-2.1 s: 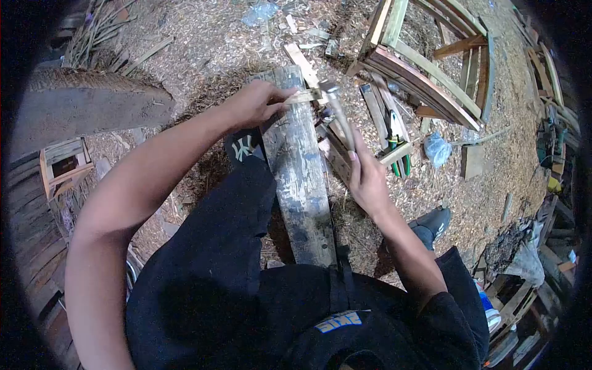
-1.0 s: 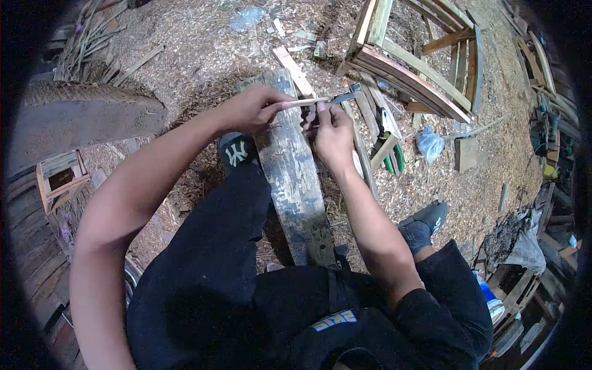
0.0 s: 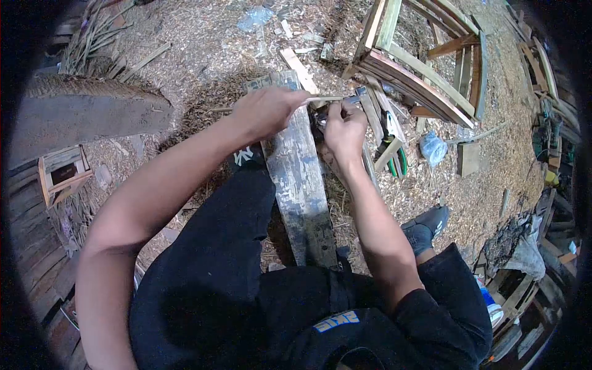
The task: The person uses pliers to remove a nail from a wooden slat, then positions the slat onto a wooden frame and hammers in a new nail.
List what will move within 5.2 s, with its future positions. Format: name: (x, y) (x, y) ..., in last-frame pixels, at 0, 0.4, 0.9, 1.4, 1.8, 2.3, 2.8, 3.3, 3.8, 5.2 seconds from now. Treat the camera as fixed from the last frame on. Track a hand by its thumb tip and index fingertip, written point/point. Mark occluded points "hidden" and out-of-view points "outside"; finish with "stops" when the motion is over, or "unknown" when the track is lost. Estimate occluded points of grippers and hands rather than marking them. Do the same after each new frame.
long thin wooden slat: (313, 99) (306, 102) (285, 87) (292, 86) (291, 85) (290, 86) (290, 89) (302, 95) (304, 104) (268, 85)
green and yellow pliers: (394, 149) (394, 149) (394, 149) (394, 149) (386, 148) (395, 141) (373, 142) (385, 147) (357, 138) (306, 142)
short wooden block: (388, 154) (388, 154) (393, 159) (369, 167) (360, 161) (364, 157) (341, 181) stops
left hand: (295, 101)/(297, 101) (296, 105)/(295, 107) (279, 90)/(279, 87) (283, 88)/(282, 88) (284, 88)/(282, 87) (282, 89)/(282, 87) (284, 91)/(286, 89) (294, 94)/(292, 101) (299, 100)/(289, 115) (259, 87)/(258, 88)
right hand: (338, 102)/(335, 103) (329, 113)/(331, 115) (409, 148)/(411, 140) (381, 158)/(395, 156) (371, 154)/(381, 151) (377, 149)/(384, 141) (368, 136)/(370, 133) (356, 161)/(352, 151) (344, 152)/(328, 126) (311, 136)/(307, 141)

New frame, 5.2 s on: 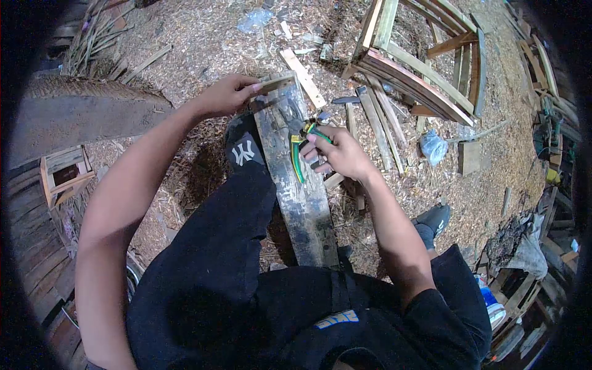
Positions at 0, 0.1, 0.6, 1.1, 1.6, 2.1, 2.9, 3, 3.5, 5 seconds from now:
long thin wooden slat: (268, 86) (273, 88) (284, 88) (288, 92) (288, 94) (287, 96) (289, 95) (287, 96) (287, 96) (297, 97)
claw hammer with wooden handle: (353, 134) (353, 134) (353, 134) (358, 149) (364, 130) (333, 119) (333, 110) (326, 112) (328, 114) (365, 178)
green and yellow pliers: (304, 140) (308, 138) (387, 122) (382, 113) (382, 113) (382, 113) (382, 113) (382, 113) (382, 113) (364, 146)
left hand: (259, 88)/(258, 89) (263, 92)/(263, 92) (273, 102)/(279, 83) (272, 106)/(287, 85) (270, 106)/(286, 89) (272, 107)/(289, 87) (274, 109)/(288, 89) (275, 109)/(289, 88) (274, 106)/(288, 88) (288, 95)/(288, 108)
right hand: (311, 135)/(307, 141) (319, 136)/(312, 142) (397, 135)/(399, 135) (358, 151)/(367, 142) (359, 141)/(358, 128) (340, 133)/(339, 104) (336, 137)/(335, 106) (337, 139)/(333, 109) (340, 137)/(337, 111) (374, 160)/(359, 144)

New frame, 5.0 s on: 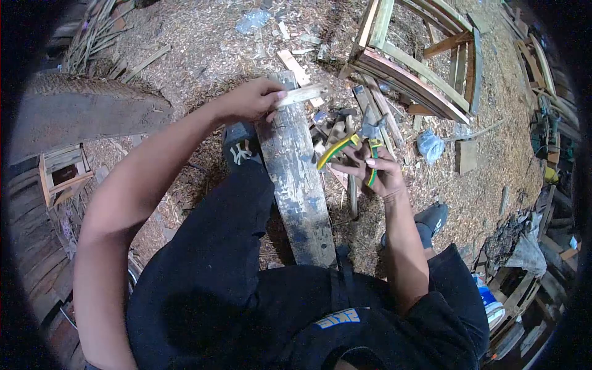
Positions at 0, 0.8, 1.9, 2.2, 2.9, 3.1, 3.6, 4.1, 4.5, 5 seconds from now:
long thin wooden slat: (294, 96) (299, 110) (270, 80) (274, 78) (251, 53) (254, 43) (270, 29) outside outside outside
green and yellow pliers: (361, 143) (337, 137) (290, 146) (321, 133) (370, 132) stops
left hand: (285, 94)/(285, 107) (295, 106)/(281, 121) (254, 83)/(255, 89) (260, 82)/(258, 94) (250, 54)/(251, 54) (254, 35)/(254, 34) (271, 14)/(270, 17) outside outside outside
right hand: (371, 158)/(356, 142) (347, 133)/(322, 137) (298, 140)/(294, 130) (330, 135)/(327, 125) (385, 144)/(389, 132) (403, 147)/(403, 135) (486, 121)/(478, 116) (359, 31)/(353, 34) (376, 41)/(372, 40) (391, 38)/(382, 45)

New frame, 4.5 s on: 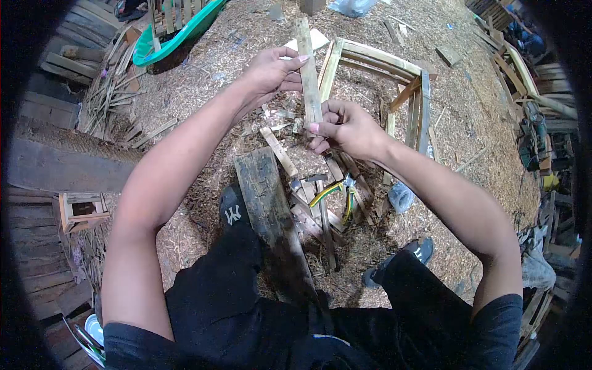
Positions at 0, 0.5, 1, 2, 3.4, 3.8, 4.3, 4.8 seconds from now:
long thin wooden slat: (309, 76) (324, 76) (340, 80) (342, 84) stops
left hand: (306, 57)/(307, 59) (322, 54)/(322, 58) (343, 58)/(342, 64) (327, 88)/(319, 74) (330, 115)/(324, 71) (327, 129)/(323, 71) (337, 138)/(327, 74) (338, 135)/(330, 68)
right hand: (308, 126)/(309, 124) (317, 121)/(317, 125) (323, 123)/(326, 130) (341, 106)/(340, 116) (338, 94)/(340, 103) stops

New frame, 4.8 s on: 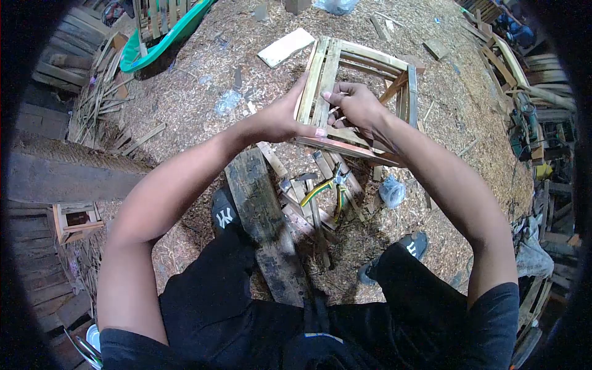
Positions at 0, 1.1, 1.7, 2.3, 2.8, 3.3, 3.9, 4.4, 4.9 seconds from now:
long thin wooden slat: (327, 86) (328, 82) (325, 85) (327, 86) (327, 86) (326, 86) (324, 98) stops
left hand: (325, 134)/(315, 67) (327, 128)/(315, 71) (325, 128)/(311, 70) (323, 128)/(315, 70) (325, 128)/(315, 71) (324, 118)/(312, 71) (257, 171)/(264, 141) (256, 171)/(258, 162) (304, 181)/(310, 170)
right hand: (322, 93)/(323, 101) (325, 94)/(325, 104) (327, 90)/(325, 105) (328, 91)/(325, 104) (326, 92)/(325, 102) (331, 87)/(331, 101) (345, 194)/(344, 189) (381, 191)/(379, 188) (407, 192)/(400, 188)

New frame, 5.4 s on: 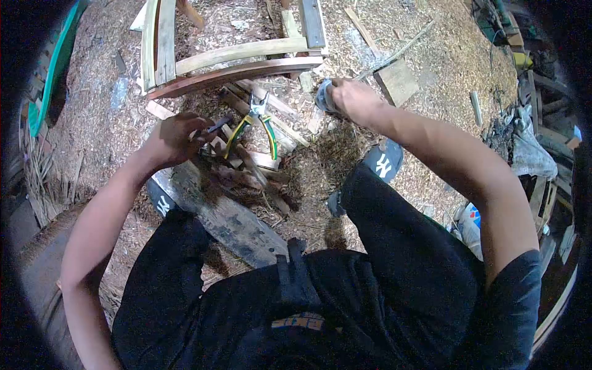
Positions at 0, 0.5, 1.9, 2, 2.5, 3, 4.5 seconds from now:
slatted wooden frame: (234, 39) (234, 39) (234, 39) (234, 39) (234, 39) (226, 13) (227, 22)
left hand: (207, 138)/(208, 127) (204, 140)/(206, 129) (203, 141)/(206, 131) (199, 142)/(206, 132) (190, 132)/(193, 127) (133, 24)/(159, 27) (137, 33)/(135, 22)
right hand: (343, 101)/(340, 100) (338, 90)/(335, 90) (342, 122)/(345, 117) (341, 119)/(344, 117) (346, 91)/(350, 101) (340, 6)/(328, 8) outside

